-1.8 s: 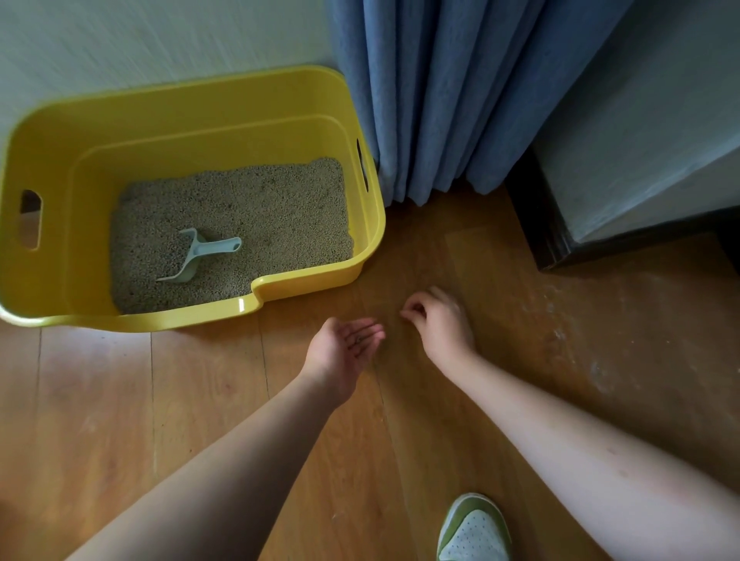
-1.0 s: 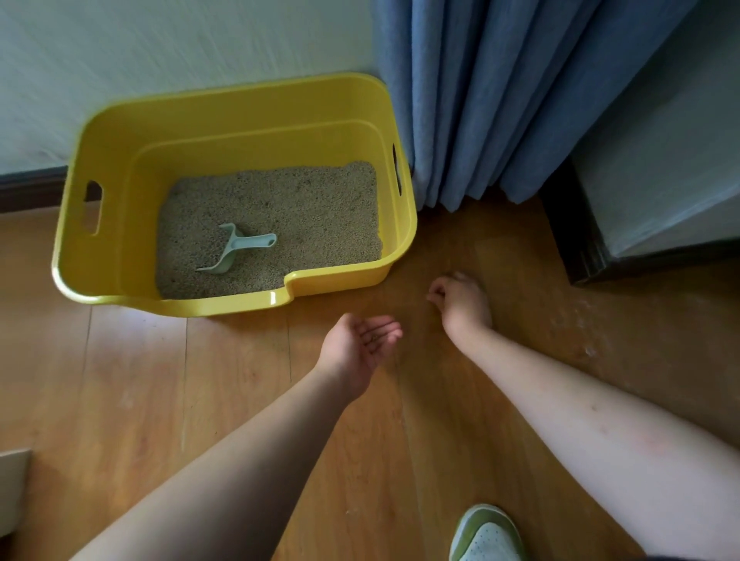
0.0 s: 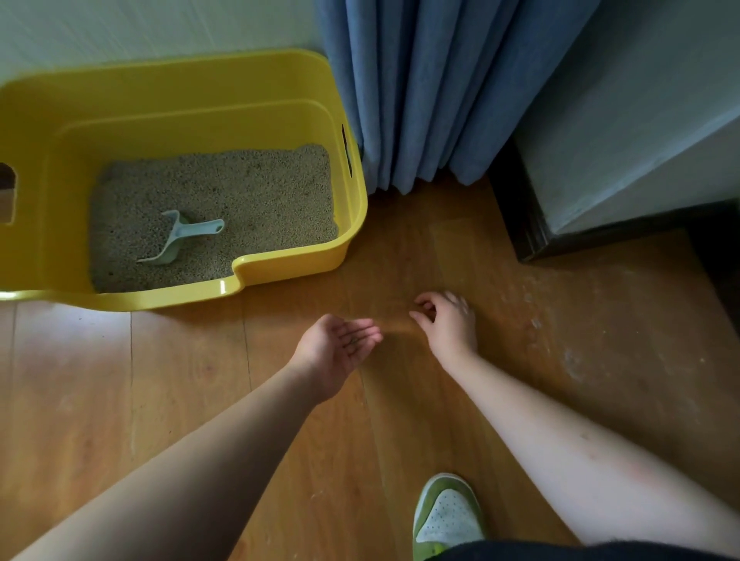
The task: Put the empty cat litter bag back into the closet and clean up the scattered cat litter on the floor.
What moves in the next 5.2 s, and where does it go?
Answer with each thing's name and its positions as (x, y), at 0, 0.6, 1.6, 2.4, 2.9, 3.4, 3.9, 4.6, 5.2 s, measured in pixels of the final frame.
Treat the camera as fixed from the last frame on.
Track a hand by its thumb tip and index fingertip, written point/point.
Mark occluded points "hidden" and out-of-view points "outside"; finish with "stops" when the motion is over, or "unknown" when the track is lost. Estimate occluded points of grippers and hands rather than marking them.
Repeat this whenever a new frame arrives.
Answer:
cat litter granules: (350, 342) (361, 343) (376, 345) (373, 344) (379, 345) (399, 351) (375, 344) (376, 344) (326, 337)
left hand: (342, 327)/(374, 329) (353, 330)/(383, 331) (367, 331)/(396, 334) (364, 331)/(393, 332) (370, 332)/(399, 334) (396, 334)/(423, 339) (368, 329)/(397, 332) (372, 329)/(398, 332) (320, 320)/(347, 326)
right hand: (414, 308)/(419, 303) (450, 307)/(451, 304) (483, 330)/(485, 319) (475, 317)/(474, 319) (494, 319)/(487, 317) (426, 339)/(425, 332) (477, 325)/(479, 319) (404, 318)/(403, 320) (385, 365)/(383, 360)

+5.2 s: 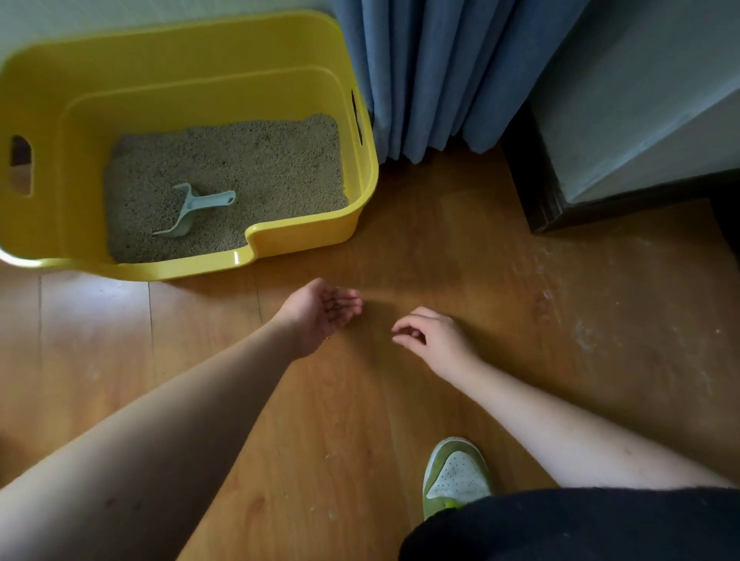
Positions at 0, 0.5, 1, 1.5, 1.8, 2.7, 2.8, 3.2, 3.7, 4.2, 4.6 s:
cat litter granules: (338, 309) (300, 326) (307, 332) (314, 330) (313, 329) (299, 322) (299, 319) (296, 314) (284, 330) (294, 327) (288, 328)
left hand: (331, 292)/(358, 298) (303, 312)/(325, 315) (305, 321)/(327, 320) (314, 319)/(338, 319) (312, 318)/(336, 317) (296, 312)/(321, 308) (294, 311)/(321, 305) (290, 309)/(316, 301) (278, 323)/(303, 316) (287, 319)/(315, 311) (278, 321)/(306, 312)
right hand: (395, 336)/(394, 331) (370, 375)/(373, 370) (390, 328)/(391, 330) (389, 306)/(391, 306) (387, 299)/(387, 299) (354, 280)/(356, 275) (353, 279)/(355, 277) (371, 271)/(373, 272) (369, 259)/(370, 277) (348, 285)/(352, 281) (347, 285)/(350, 282)

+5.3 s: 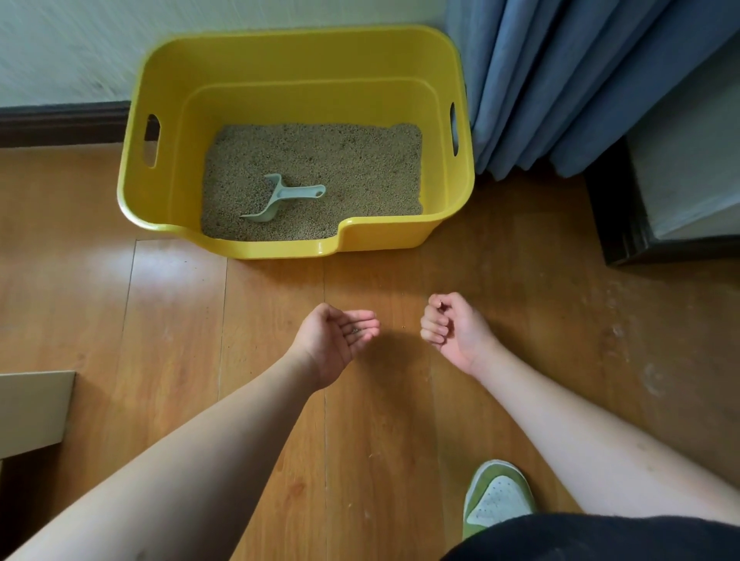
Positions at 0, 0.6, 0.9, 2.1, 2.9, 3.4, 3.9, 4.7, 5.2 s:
cat litter granules: (354, 332) (343, 327) (342, 327) (328, 320) (335, 325) (352, 334) (341, 325) hidden hidden
left hand: (342, 320)/(375, 318) (326, 311)/(363, 314) (323, 310)/(361, 314) (311, 306)/(348, 305) (317, 312)/(353, 312) (336, 318)/(371, 322) (321, 314)/(358, 309) unknown
right hand: (434, 302)/(441, 310) (403, 292)/(408, 285) (405, 289)/(409, 290) (376, 294)/(383, 282) (430, 284)/(428, 291) (421, 306)/(428, 321) (427, 291)/(404, 299) unknown

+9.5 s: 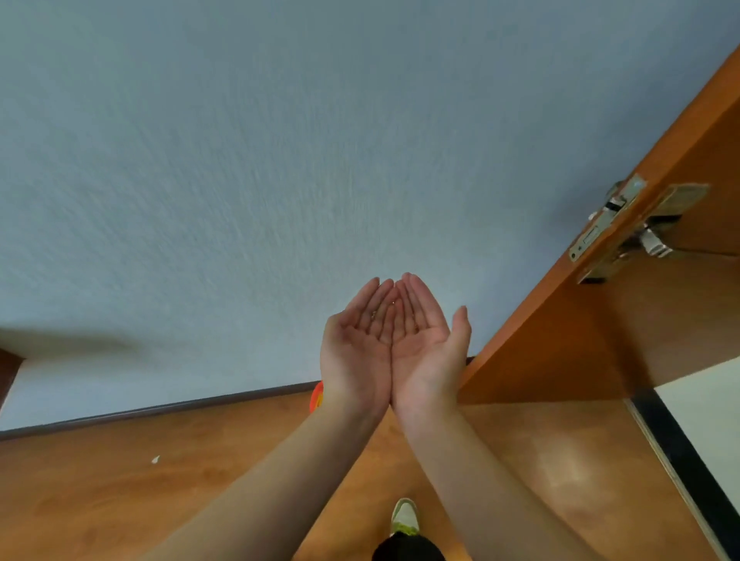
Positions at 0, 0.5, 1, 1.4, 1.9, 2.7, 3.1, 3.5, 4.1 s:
cat litter granules: (373, 315) (332, 325) (340, 352) (343, 369) (342, 387) (338, 403) hidden hidden hidden
left hand: (358, 311)/(382, 287) (318, 324)/(335, 302) (329, 351)/(343, 338) (338, 369)/(345, 356) (336, 385)/(344, 375) (332, 401)/(339, 393) (330, 403)/(336, 394) (327, 400)/(336, 395) (338, 397)/(330, 384)
right hand: (455, 306)/(405, 282) (392, 309)/(351, 296) (380, 343)/(354, 334) (374, 359)/(352, 353) (367, 375)/(348, 373) (359, 393)/(343, 391) (356, 394)/(342, 390) (353, 391)/(343, 387) (348, 391)/(351, 381)

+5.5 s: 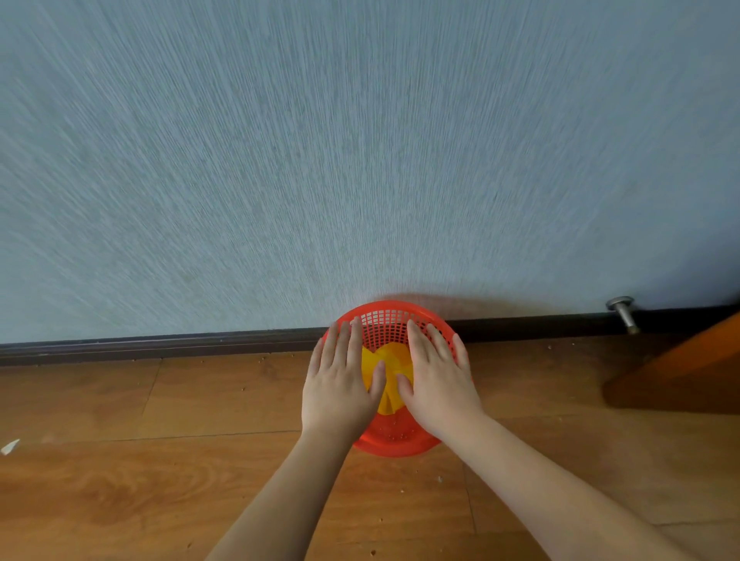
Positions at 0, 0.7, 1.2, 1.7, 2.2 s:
left hand: (380, 360)/(353, 318) (391, 357)/(369, 317) (383, 352)/(363, 318) (375, 346)/(340, 296) unknown
right hand: (396, 367)/(413, 317) (405, 366)/(412, 330) (407, 358)/(411, 322) (422, 356)/(429, 318) unknown

